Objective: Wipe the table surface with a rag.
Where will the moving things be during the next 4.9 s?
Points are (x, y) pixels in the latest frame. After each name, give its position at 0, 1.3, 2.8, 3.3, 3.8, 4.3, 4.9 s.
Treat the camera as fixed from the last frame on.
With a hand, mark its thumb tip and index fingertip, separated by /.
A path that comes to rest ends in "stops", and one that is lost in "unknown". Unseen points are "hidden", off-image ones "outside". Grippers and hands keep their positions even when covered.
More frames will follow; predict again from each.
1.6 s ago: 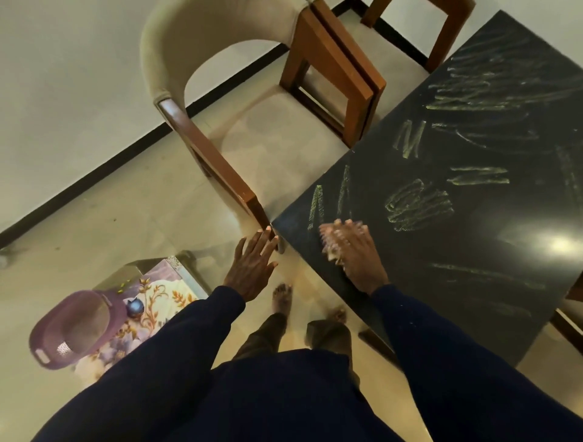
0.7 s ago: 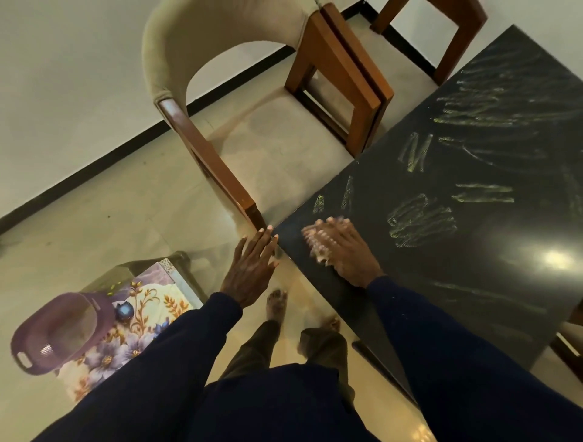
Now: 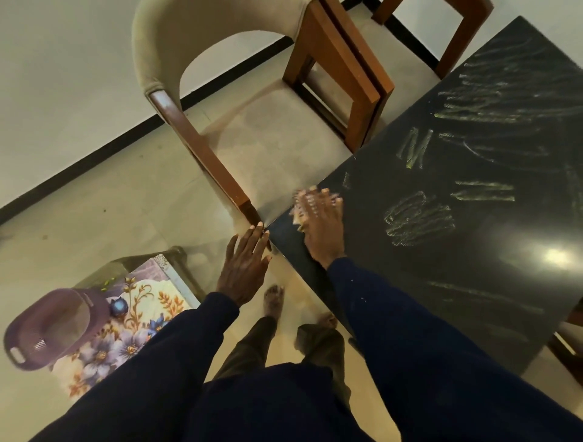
checked cloth rag: (310, 207) (313, 225) (325, 205) (385, 256) (411, 299) (385, 323) (390, 325)
left hand: (266, 258)/(264, 234) (273, 258)/(272, 235) (271, 257)/(274, 235) (287, 259)/(292, 236) (312, 272)/(324, 250) (322, 284)/(337, 263) (350, 299)/(367, 276)
right hand: (308, 224)/(308, 192) (321, 238)/(309, 211) (322, 222)/(330, 189) (381, 278)/(394, 245) (408, 319)/(420, 287) (382, 344)/(391, 311) (390, 350)/(395, 316)

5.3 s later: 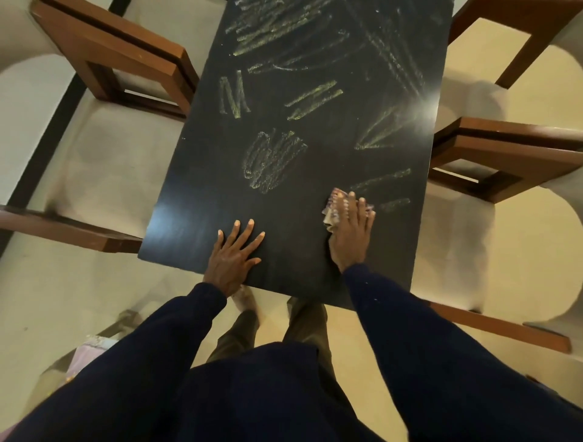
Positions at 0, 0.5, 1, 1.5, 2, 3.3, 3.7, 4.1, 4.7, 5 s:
checked cloth rag: (340, 210) (329, 246) (296, 275) (297, 269) (360, 239) (381, 227) (386, 223) (324, 273) (292, 282) (317, 239)
left hand: (257, 261)/(259, 233) (238, 265)/(234, 238) (229, 273)/(227, 245) (242, 274)/(246, 245) (281, 268)/(288, 239) (320, 266)/(327, 236) (284, 264)/(279, 233) (272, 270)/(266, 240) (242, 270)/(236, 241) (233, 269)/(226, 241)
right hand: (338, 229)/(343, 196) (336, 264)/(327, 233) (307, 288)/(291, 264) (307, 287)/(294, 259) (358, 256)/(364, 226) (379, 246)/(383, 214) (387, 242)/(392, 210) (336, 288)/(320, 264) (306, 300)/(285, 277) (321, 261)/(316, 229)

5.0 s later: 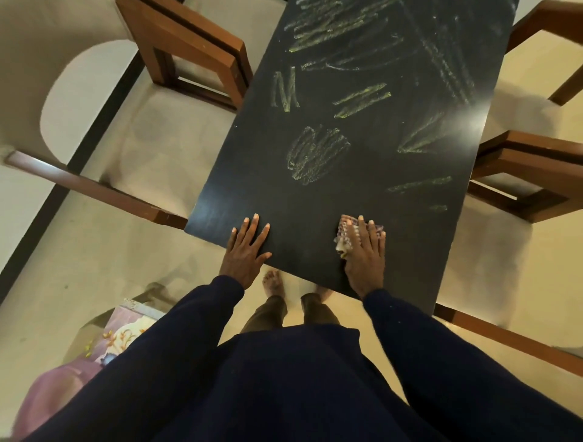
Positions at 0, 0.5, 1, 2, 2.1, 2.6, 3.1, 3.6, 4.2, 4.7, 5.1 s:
checked cloth rag: (351, 234) (380, 249) (377, 246) (395, 200) (407, 217) (405, 187) (386, 170) (405, 168) (395, 184) (436, 190) (430, 220)
left hand: (269, 253)/(265, 226) (281, 255)/(282, 226) (324, 248)/(324, 219) (359, 232)/(355, 201) (363, 231)/(362, 198) (373, 227)/(371, 196) (355, 233)/(347, 204) (348, 239)/(336, 208) (345, 243)/(334, 213) (355, 241)/(349, 208) (368, 240)/(369, 207)
right hand: (352, 256)/(351, 224) (386, 267)/(384, 234) (388, 261)/(377, 234) (402, 217)/(395, 188) (417, 232)/(408, 205) (410, 203)/(406, 174) (391, 188)/(385, 158) (406, 187)/(409, 156) (398, 202)/(395, 171) (439, 207)/(441, 176) (434, 237)/(431, 208)

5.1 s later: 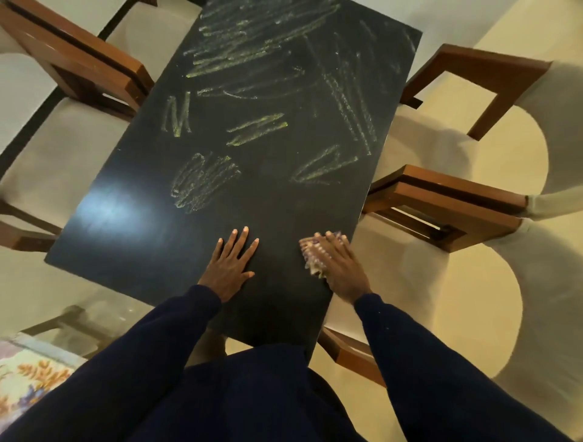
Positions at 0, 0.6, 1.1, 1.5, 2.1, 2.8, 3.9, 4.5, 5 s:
checked cloth rag: (318, 253) (304, 268) (255, 240) (255, 191) (222, 171) (177, 170) (202, 179) (207, 157) (149, 139)
left hand: (253, 273)/(254, 238) (245, 270)/(241, 235) (206, 271)/(196, 237) (168, 248)/(160, 215) (139, 223)/(133, 195) (135, 220)/(128, 194) (130, 216)/(120, 190) (130, 217)/(121, 190) (120, 213)/(107, 190)
right hand: (323, 270)/(316, 242) (311, 285)/(301, 257) (266, 258)/(252, 228) (262, 212)/(258, 178) (228, 188)/(224, 157) (186, 187)/(175, 158) (203, 196)/(204, 166) (207, 170)/(211, 144) (157, 157)/(142, 124)

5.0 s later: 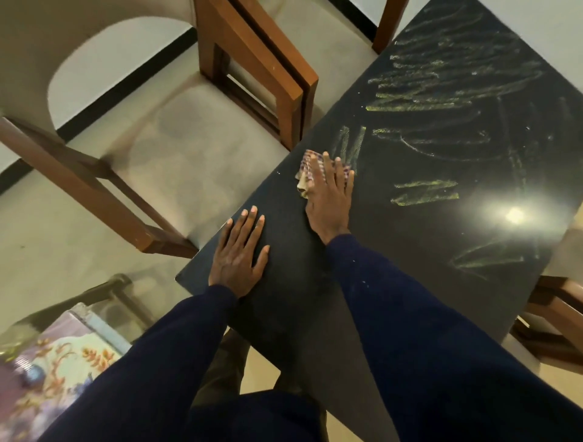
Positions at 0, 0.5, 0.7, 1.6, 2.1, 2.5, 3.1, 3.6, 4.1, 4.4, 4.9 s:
checked cloth rag: (316, 172) (343, 177) (310, 181) (326, 253) (317, 296) (347, 247) (320, 274) (396, 318) (441, 318) (423, 282) (477, 262)
left hand: (264, 247)/(256, 216) (263, 244)/(255, 215) (263, 244)/(255, 216) (263, 243)/(256, 215) (260, 242)/(256, 215) (261, 242)/(256, 215) (243, 282)/(244, 253) (284, 304)/(290, 273) (347, 260)/(359, 234) (385, 258)/(399, 235) (421, 253)/(436, 231)
right hand: (315, 193)/(317, 156) (347, 192)/(346, 162) (312, 201)/(312, 165) (334, 270)/(326, 239) (322, 313)/(317, 285) (343, 268)/(354, 235) (315, 294)/(325, 261) (391, 335)/(411, 309) (431, 335)/(458, 309) (416, 301)/(433, 271) (462, 275)/(488, 251)

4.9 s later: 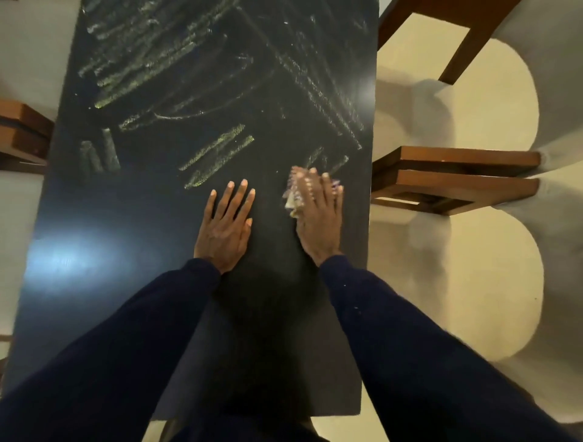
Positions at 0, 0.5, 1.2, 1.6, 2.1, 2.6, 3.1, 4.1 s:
checked cloth rag: (305, 190) (320, 169) (295, 181) (321, 150) (338, 162) (317, 224) (274, 231) (218, 163)
left hand: (246, 218)/(246, 189) (251, 211)/(252, 183) (252, 211)/(252, 182) (252, 211)/(252, 182) (251, 210)/(251, 183) (234, 218)/(236, 193) (195, 244)/(198, 217) (144, 230)/(132, 200)
right hand: (303, 210)/(306, 175) (316, 186)/(322, 152) (301, 199)/(295, 164) (314, 171)/(325, 135) (334, 179)/(343, 146) (326, 236)/(314, 207) (287, 243)/(273, 214) (224, 182)/(214, 148)

